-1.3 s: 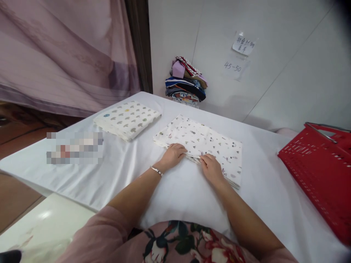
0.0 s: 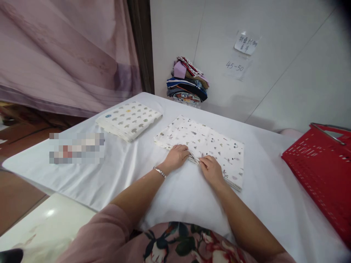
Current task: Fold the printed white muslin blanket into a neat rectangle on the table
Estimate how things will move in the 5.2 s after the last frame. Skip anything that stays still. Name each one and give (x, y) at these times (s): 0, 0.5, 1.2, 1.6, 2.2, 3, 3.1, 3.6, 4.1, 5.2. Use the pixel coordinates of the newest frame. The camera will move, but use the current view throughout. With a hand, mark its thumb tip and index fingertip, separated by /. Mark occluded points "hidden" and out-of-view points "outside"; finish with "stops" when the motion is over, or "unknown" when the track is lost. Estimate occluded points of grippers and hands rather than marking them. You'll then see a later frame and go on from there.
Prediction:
left hand: (188, 155)/(189, 156) (186, 156)/(188, 157) (183, 154)/(186, 155) (175, 152)/(178, 151) (173, 149)/(175, 149) (173, 148)/(174, 150) (173, 147)/(174, 150) (173, 148)/(172, 151) (177, 152)/(178, 154) (166, 148)/(167, 149)
right hand: (202, 162)/(198, 160) (202, 162)/(197, 159) (204, 164)/(197, 162) (202, 165)/(197, 164) (184, 153)/(182, 155) stops

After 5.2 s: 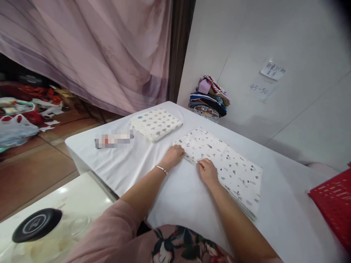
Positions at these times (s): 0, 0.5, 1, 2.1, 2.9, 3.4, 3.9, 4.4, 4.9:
left hand: (183, 154)/(183, 155) (172, 148)/(174, 150) (170, 147)/(171, 149) (173, 147)/(174, 145) (174, 145)/(175, 142) stops
right hand: (200, 164)/(197, 164) (200, 164)/(197, 164) (191, 160)/(189, 160) (177, 146)/(176, 148) (178, 145)/(179, 147) (177, 145)/(177, 145) stops

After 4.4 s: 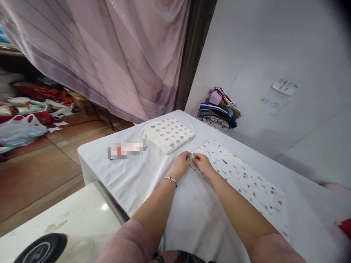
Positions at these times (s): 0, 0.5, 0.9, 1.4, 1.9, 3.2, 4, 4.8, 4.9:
white muslin blanket with small prints: (236, 181) (236, 181) (236, 181) (236, 181) (237, 180) (238, 180) (237, 182) (224, 175) (224, 175)
left hand: (188, 159)/(192, 156) (188, 158)/(191, 155) (189, 158)/(193, 155) (187, 156)/(189, 153) (188, 156)/(186, 156) (190, 158)/(188, 151) (192, 154)/(187, 153) stops
right hand: (193, 159)/(192, 159) (192, 158)/(190, 157) (192, 159)/(190, 157) (191, 159)/(189, 157) (197, 154)/(195, 153) (198, 155)/(193, 153) (193, 160)/(189, 158) (209, 142)/(210, 139) (208, 142)/(210, 139)

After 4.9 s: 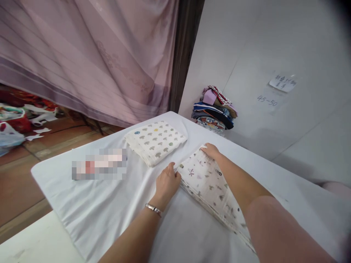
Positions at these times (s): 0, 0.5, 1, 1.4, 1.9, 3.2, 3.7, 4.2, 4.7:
white muslin blanket with small prints: (220, 188) (223, 184) (231, 196) (239, 202) (254, 220) (257, 220) stops
left hand: (175, 173)/(174, 165) (175, 172)/(173, 165) (175, 171)/(173, 164) (176, 171)/(175, 165) (179, 173)/(181, 168) (193, 191)/(195, 188) (192, 191)/(196, 188) (192, 188)/(194, 187) (187, 185)/(192, 185)
right hand: (202, 147)/(204, 144) (204, 147)/(205, 143) (202, 167)/(201, 160) (249, 235)/(242, 217) outside/(283, 262) (218, 210)/(212, 206) stops

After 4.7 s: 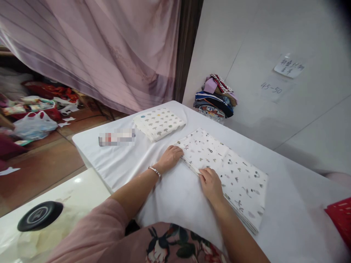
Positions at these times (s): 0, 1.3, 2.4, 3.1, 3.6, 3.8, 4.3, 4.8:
white muslin blanket with small prints: (222, 169) (221, 167) (228, 172) (229, 168) stops
left hand: (180, 156)/(184, 156) (175, 154)/(180, 152) (182, 154)/(180, 152) (195, 157)/(195, 148) (195, 156)/(195, 147) (195, 157)/(196, 148) (196, 157)/(196, 149) (187, 152)/(186, 145)
right hand: (202, 174)/(198, 173) (250, 229)/(244, 216) (269, 188)/(273, 182) (235, 165)/(237, 159) (240, 163)/(241, 158) (250, 167)/(252, 162) (263, 183)/(266, 179) (269, 222)/(270, 210)

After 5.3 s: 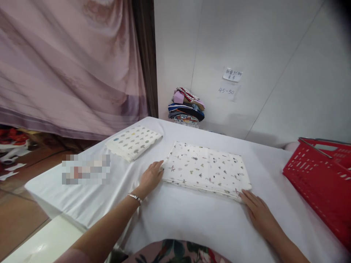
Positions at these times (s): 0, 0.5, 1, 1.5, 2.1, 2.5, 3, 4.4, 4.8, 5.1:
white muslin blanket with small prints: (206, 168) (205, 167) (207, 168) (223, 163) (205, 185) (204, 171) stops
left hand: (162, 171)/(164, 163) (156, 178)/(169, 172) (157, 177)/(168, 171) (162, 139)/(164, 134) (178, 148)/(175, 148) (179, 142)/(178, 141) (178, 142)/(173, 142) (184, 145)/(185, 145) stops
right hand: (250, 207)/(239, 194) (256, 202)/(240, 190) (255, 194)/(247, 187) (300, 168)/(300, 160) (244, 164)/(245, 163) (240, 156)/(241, 154) (231, 157)/(232, 152) (207, 151)/(205, 149) (205, 150)/(205, 153) (207, 150)/(207, 152)

